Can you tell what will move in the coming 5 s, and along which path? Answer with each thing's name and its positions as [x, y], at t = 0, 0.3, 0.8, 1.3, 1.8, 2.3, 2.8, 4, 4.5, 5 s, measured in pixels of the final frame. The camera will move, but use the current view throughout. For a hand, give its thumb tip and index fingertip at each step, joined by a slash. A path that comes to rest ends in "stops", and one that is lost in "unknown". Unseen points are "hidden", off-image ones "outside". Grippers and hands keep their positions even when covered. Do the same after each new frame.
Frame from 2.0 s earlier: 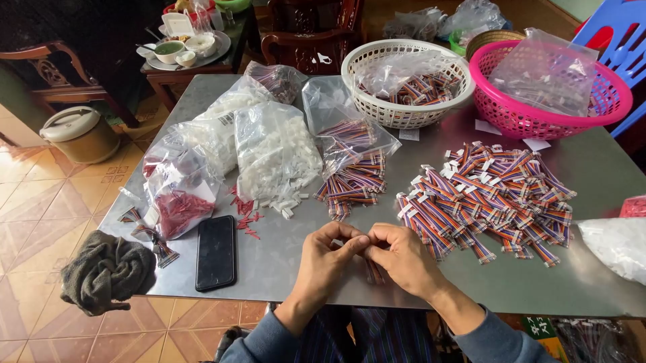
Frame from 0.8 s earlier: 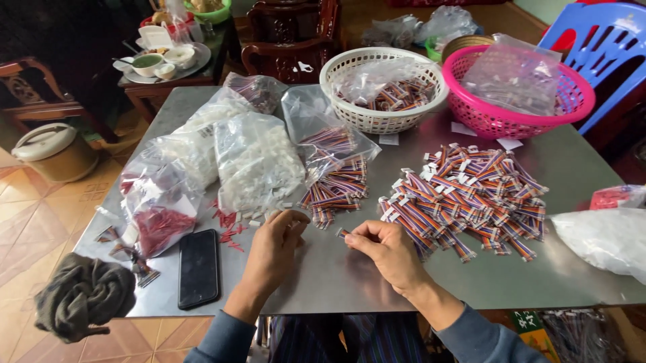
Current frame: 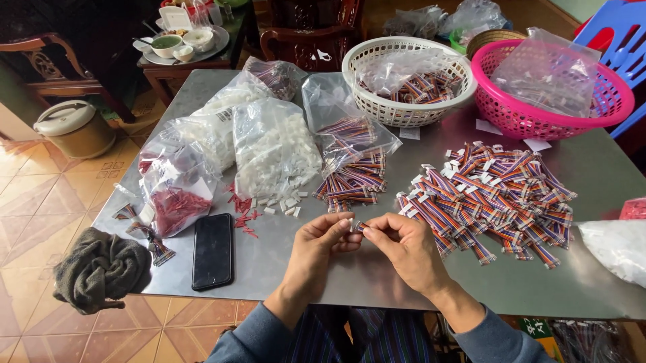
multicolored ribbon cable: [363, 229] [362, 231] [365, 232] [370, 238] [368, 239] [369, 240] [367, 239] [364, 244] [361, 241] hidden
small white plastic connector: [350, 222] [353, 225] [355, 229] [359, 235] [359, 236] [359, 237] [358, 237] [358, 240] hidden hidden
left hand: [348, 223]/[353, 217] [348, 224]/[355, 218] [351, 226]/[359, 221] [355, 233]/[359, 224] [354, 241]/[359, 228] [354, 241]/[359, 230] [353, 239]/[357, 229] [355, 228]/[348, 246] [353, 229]/[352, 242] [344, 220]/[353, 219]
right hand: [365, 231]/[364, 238] [364, 233]/[361, 238] [366, 235]/[370, 245] [362, 237]/[365, 249] [372, 239]/[370, 250] [365, 243]/[368, 251] [362, 241]/[362, 248] [360, 235]/[359, 251] [353, 240]/[352, 251] [383, 187]/[377, 183]

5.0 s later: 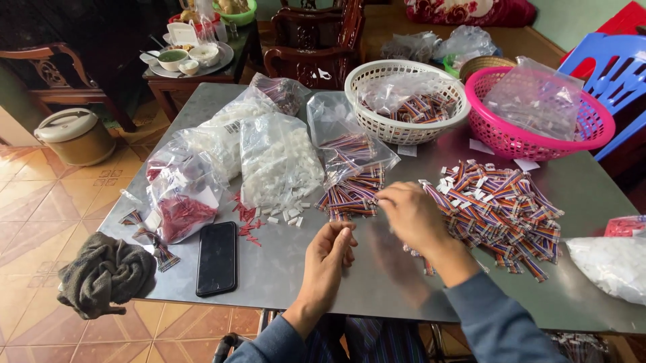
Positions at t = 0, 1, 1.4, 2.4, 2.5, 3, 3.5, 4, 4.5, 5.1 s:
multicolored ribbon cable: hidden [366, 207] [363, 211] [380, 238] [378, 242] [378, 244] [367, 271] [365, 275] [371, 276] [379, 274]
left hand: [346, 230]/[354, 229] [351, 236]/[356, 234] [352, 235]/[355, 233] [372, 257]/[370, 265] [374, 256]/[374, 260] [374, 262]/[373, 268] [363, 249]/[358, 254] [365, 249]/[364, 255] stops
right hand: [382, 200]/[377, 197] [367, 204]/[363, 197] [358, 217]/[365, 208] [378, 239]/[380, 243] [372, 241]/[377, 248] [371, 243]/[373, 247] [356, 255]/[361, 268] [363, 257]/[372, 272] [361, 258]/[375, 274] [365, 258]/[382, 274]

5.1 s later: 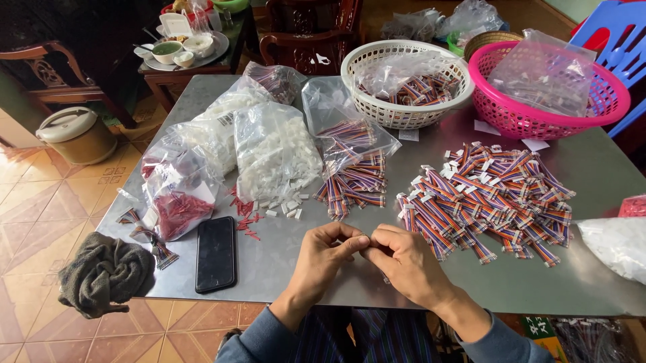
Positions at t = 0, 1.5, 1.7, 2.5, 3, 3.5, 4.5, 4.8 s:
multicolored ribbon cable: [380, 264] [376, 226] [373, 226] [365, 233] [371, 237] stops
small white plastic connector: hidden [334, 220] [350, 223] [356, 228] [361, 234] stops
left hand: [367, 239]/[364, 243] [335, 227]/[337, 218] [351, 227]/[350, 221] [354, 227]/[359, 223] [358, 234]/[363, 228] [362, 242]/[361, 228] stops
right hand: [365, 248]/[383, 264] [376, 228]/[378, 240] [374, 230]/[371, 236] [368, 235]/[368, 243] [370, 237]/[371, 251] [371, 240]/[374, 252] [369, 237]/[371, 250] [375, 240]/[375, 250]

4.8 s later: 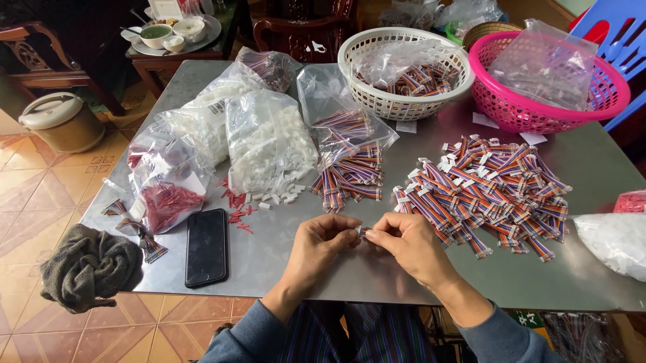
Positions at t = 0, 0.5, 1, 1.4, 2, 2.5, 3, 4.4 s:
right hand: [372, 235]/[372, 245] [365, 235]/[368, 243] [366, 234]/[364, 240] [364, 231]/[364, 232] [366, 233]/[365, 233] [364, 230]/[366, 233] [366, 230]/[366, 233] [361, 237]/[365, 243]

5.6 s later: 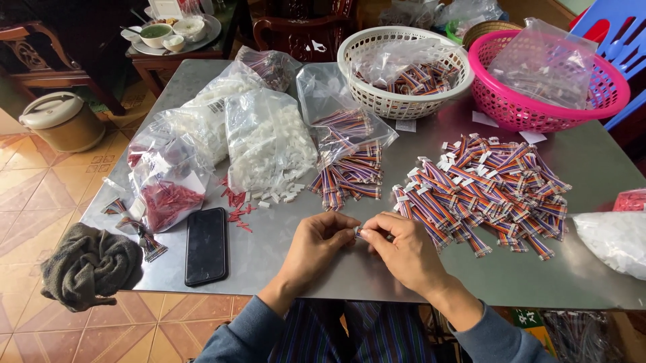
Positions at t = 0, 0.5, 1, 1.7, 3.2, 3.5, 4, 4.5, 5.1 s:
multicolored ribbon cable: [364, 234] [365, 229] [363, 232] [364, 230] [363, 231] [371, 226] [383, 218] [375, 242] hidden
small white plastic connector: [357, 231] [354, 225] [356, 229] hidden hidden hidden [375, 209] [362, 222] hidden
left hand: [352, 232]/[356, 224] [351, 226]/[354, 219] [354, 221]/[354, 234] [357, 224]/[355, 236] [351, 219]/[347, 235] [353, 221]/[350, 236] [321, 213]/[325, 214] [359, 232]/[363, 211] [341, 220]/[344, 208]
right hand: [365, 233]/[361, 240] [361, 230]/[358, 240] [359, 236]/[359, 243] [360, 232]/[357, 244] [357, 235]/[362, 249] [355, 233]/[359, 250] [381, 218]/[377, 231] [369, 231]/[372, 244] [372, 193]/[375, 187]

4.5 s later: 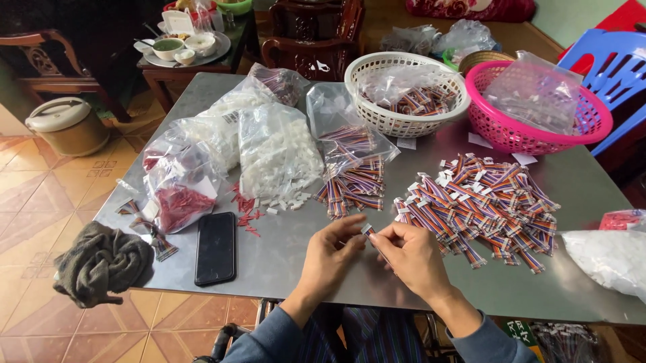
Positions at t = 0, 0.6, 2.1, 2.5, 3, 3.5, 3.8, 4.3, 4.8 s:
multicolored ribbon cable: hidden hidden [370, 228] [374, 245] [368, 267] [367, 240] [363, 235] [367, 230] [369, 230]
left hand: [364, 238]/[367, 218] [347, 226]/[350, 215] [369, 253]/[365, 259] [376, 258]/[373, 256] [368, 242]/[362, 247] [364, 234]/[360, 241] [360, 231]/[357, 240] [272, 213]/[271, 215] [295, 215]/[295, 218]
right hand: [373, 238]/[375, 250] [375, 203]/[378, 198] [362, 239]/[364, 246] [368, 237]/[372, 244] [361, 252]/[369, 263] [361, 242]/[368, 257] [361, 239]/[361, 249] [366, 232]/[367, 243] [369, 231]/[375, 245]

